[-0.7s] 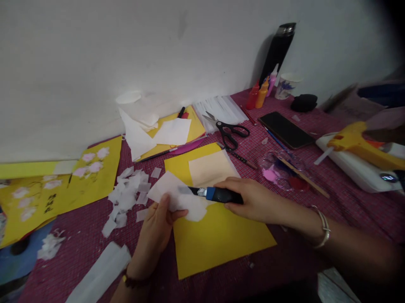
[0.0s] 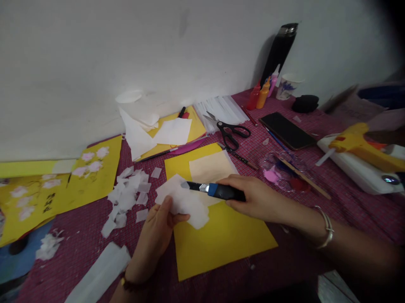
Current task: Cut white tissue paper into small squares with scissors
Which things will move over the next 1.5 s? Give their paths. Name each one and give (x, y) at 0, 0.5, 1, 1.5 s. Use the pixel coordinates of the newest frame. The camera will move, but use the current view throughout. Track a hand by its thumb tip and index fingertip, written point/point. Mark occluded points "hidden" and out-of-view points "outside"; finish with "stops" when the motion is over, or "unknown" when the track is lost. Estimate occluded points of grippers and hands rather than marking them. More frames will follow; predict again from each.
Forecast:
white tissue paper piece: (183, 201) (194, 207) (189, 210) (175, 197)
black and blue utility knife: (215, 190) (212, 193) (222, 178) (223, 171)
left hand: (183, 195)/(176, 209) (191, 201)/(191, 216) (183, 201)/(189, 213) (176, 200)/(172, 206)
right hand: (230, 201)/(213, 188) (228, 205)/(211, 191) (237, 188)/(222, 178) (236, 182)/(225, 170)

